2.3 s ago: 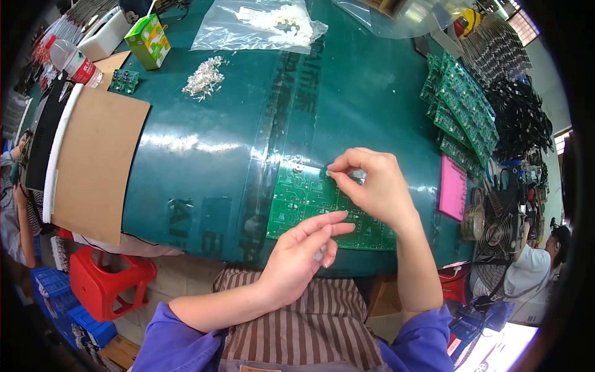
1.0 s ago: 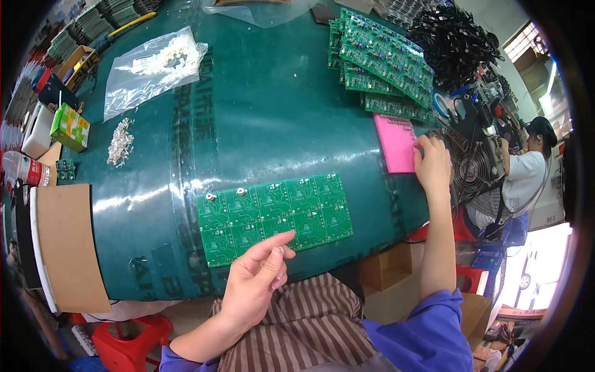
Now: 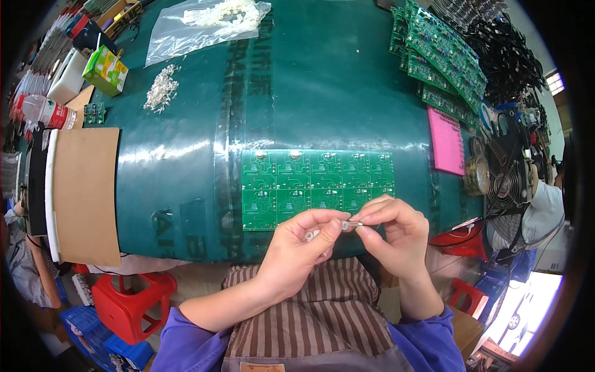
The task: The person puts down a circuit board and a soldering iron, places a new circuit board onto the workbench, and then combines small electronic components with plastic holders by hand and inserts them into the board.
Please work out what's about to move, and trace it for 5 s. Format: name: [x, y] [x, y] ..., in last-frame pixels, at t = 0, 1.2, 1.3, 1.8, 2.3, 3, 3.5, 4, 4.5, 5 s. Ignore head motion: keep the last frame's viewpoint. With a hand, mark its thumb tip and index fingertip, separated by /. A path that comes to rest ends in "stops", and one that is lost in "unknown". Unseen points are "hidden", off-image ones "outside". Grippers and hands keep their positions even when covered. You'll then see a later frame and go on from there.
handful of white plastic holders: [311, 235] [317, 243] [318, 244] [315, 243] [313, 244] [312, 242] [314, 245] [325, 235] [331, 236] [324, 238]
small metal component with white holder: [354, 224] [347, 181] [335, 149] [329, 151] stops
small metal component with white holder: hidden hidden hidden hidden hidden hidden hidden hidden [376, 228] [364, 228]
left hand: [334, 222]/[344, 216] [326, 215]/[334, 204] [320, 213]/[333, 204] [315, 211]/[330, 202] [313, 208]/[328, 202] [311, 210]/[326, 205] [313, 210]/[325, 212] [343, 223]/[356, 222] [355, 224]/[365, 218] [355, 230]/[360, 216]
right hand: [360, 228]/[366, 222] [354, 184]/[357, 178] [350, 154]/[351, 149] [342, 148]/[338, 142] [342, 150]/[340, 145] [340, 153]/[341, 149] [384, 152]/[380, 138] [466, 165]/[468, 162] [371, 234]/[380, 226] [363, 235]/[369, 230]

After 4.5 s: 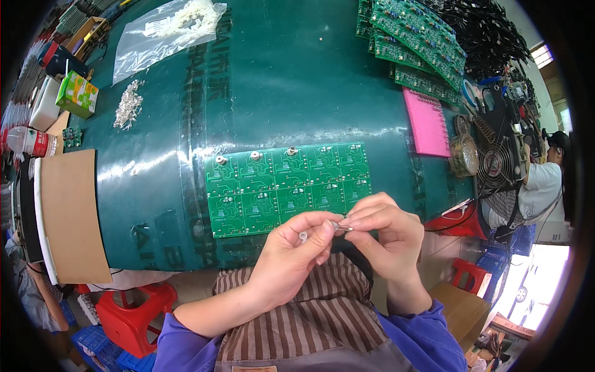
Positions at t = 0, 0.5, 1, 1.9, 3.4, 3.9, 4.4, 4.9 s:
handful of white plastic holders: [303, 237] [295, 239] [304, 245] [302, 244] hidden [266, 237] [318, 221] [315, 219]
small metal component with white holder: [344, 228] [333, 228] [327, 144] [324, 146] stops
left hand: [326, 223]/[338, 215] [326, 230]/[334, 213] [316, 228]/[326, 207] [314, 227]/[324, 208] [294, 174]/[286, 151] [286, 183]/[297, 167] [318, 191]/[333, 186] [318, 197]/[334, 201]
right hand: [346, 232]/[354, 224] [336, 234]/[341, 228] [337, 142]/[339, 138] [335, 145]/[335, 139] [445, 122]/[449, 121] [449, 120]/[451, 119] [351, 203]/[355, 196] [344, 210]/[348, 203]

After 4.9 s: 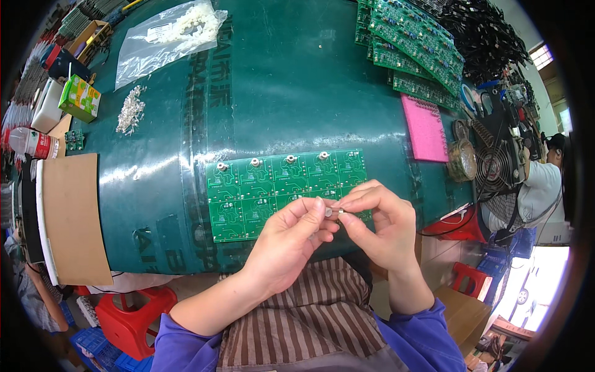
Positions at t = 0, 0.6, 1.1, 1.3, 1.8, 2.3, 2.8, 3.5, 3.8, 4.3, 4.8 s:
handful of white plastic holders: [314, 225] [311, 223] [306, 225] [305, 226] [306, 233] [304, 237] [305, 235] [305, 233] [298, 238] [299, 284] [298, 285]
small metal component with white holder: [338, 211] [357, 152] stops
small metal component with white holder: hidden hidden hidden hidden hidden hidden hidden [345, 229] [336, 229] [247, 208] [234, 197]
left hand: [317, 203]/[333, 207] [322, 215]/[332, 199] [319, 216]/[330, 203] [317, 217]/[331, 205] [315, 215]/[330, 205] [314, 215]/[327, 206] [315, 219]/[334, 223] [324, 223]/[335, 218] [318, 227]/[329, 218] [302, 257]/[325, 247] [318, 271]/[330, 271]
right hand: [343, 216]/[347, 209] [368, 156]/[368, 150] [364, 148]/[363, 143] [363, 149]/[363, 145] [362, 150]/[363, 146] [377, 151]/[379, 145] [441, 118]/[444, 120] [349, 233]/[352, 223] [339, 236]/[344, 226] [257, 209]/[256, 201] [237, 197]/[239, 192]

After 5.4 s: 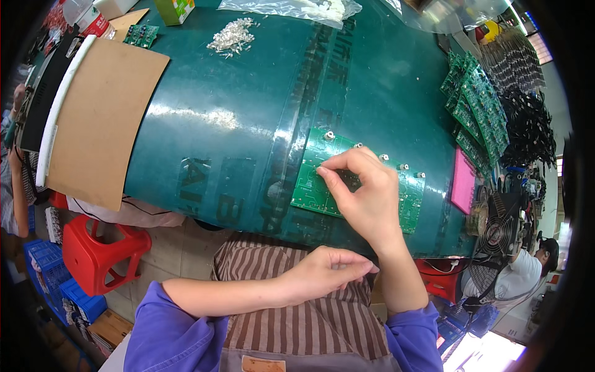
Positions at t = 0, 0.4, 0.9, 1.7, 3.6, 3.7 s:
handful of white plastic holders: [338, 272] [336, 273] [338, 268] [352, 246] hidden hidden
small metal component with white holder: hidden hidden hidden [394, 241] [350, 180] [350, 180]
left hand: [368, 268]/[373, 271] [366, 280]/[366, 278] [362, 272]/[365, 269] [375, 243]/[380, 236] [358, 245]/[366, 252] [359, 247]/[367, 252]
right hand: [327, 172]/[335, 169] [329, 180]/[336, 174] [470, 173]/[473, 172] [396, 243]/[404, 238] [356, 185]/[362, 182] [356, 186]/[362, 182]

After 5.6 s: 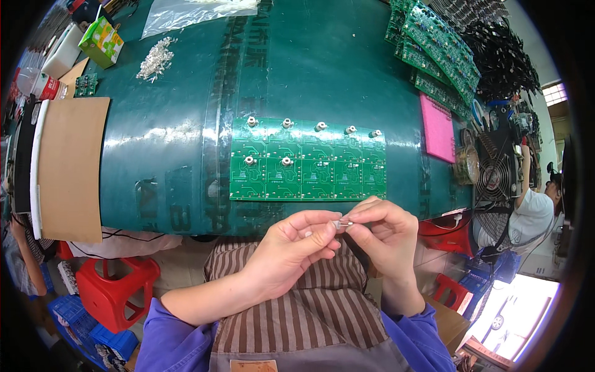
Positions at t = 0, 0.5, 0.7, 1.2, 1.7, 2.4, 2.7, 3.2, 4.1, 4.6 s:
handful of white plastic holders: hidden [310, 249] [313, 233] [310, 252] hidden hidden hidden hidden hidden hidden
small metal component with white holder: [344, 224] [331, 173] [323, 163] stops
small metal component with white holder: hidden hidden hidden hidden hidden hidden hidden [371, 204] [335, 222] [355, 161]
left hand: [326, 225]/[337, 215] [321, 229]/[335, 211] [321, 228]/[336, 216] [318, 215]/[332, 227] [325, 223]/[339, 225] [325, 232]/[337, 225] [323, 232]/[336, 225] [326, 226]/[334, 219] [325, 225]/[334, 212] [322, 231]/[333, 211]
right hand: [348, 228]/[352, 218] [339, 176]/[342, 168] [332, 161]/[334, 156] [333, 158]/[334, 153] [327, 163]/[333, 161] [451, 134]/[457, 133] [451, 135]/[456, 138] [377, 201]/[384, 193] [342, 225]/[344, 219] [364, 161]/[363, 156]

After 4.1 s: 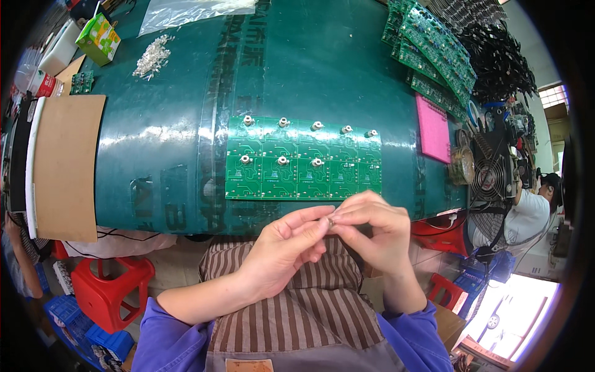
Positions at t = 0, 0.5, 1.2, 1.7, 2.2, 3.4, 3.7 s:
small metal component with white holder: [331, 221] [350, 161] stops
left hand: [321, 224]/[330, 211] [318, 230]/[328, 210] [313, 220]/[327, 212] [315, 223]/[328, 230] [323, 240]/[334, 231] [327, 229]/[338, 219] [328, 234]/[337, 218]
right hand: [338, 225]/[340, 219] [359, 161]/[359, 155] [356, 163]/[357, 158] [353, 167]/[357, 164] [443, 135]/[448, 135] [345, 228]/[351, 220] [339, 238]/[343, 227]

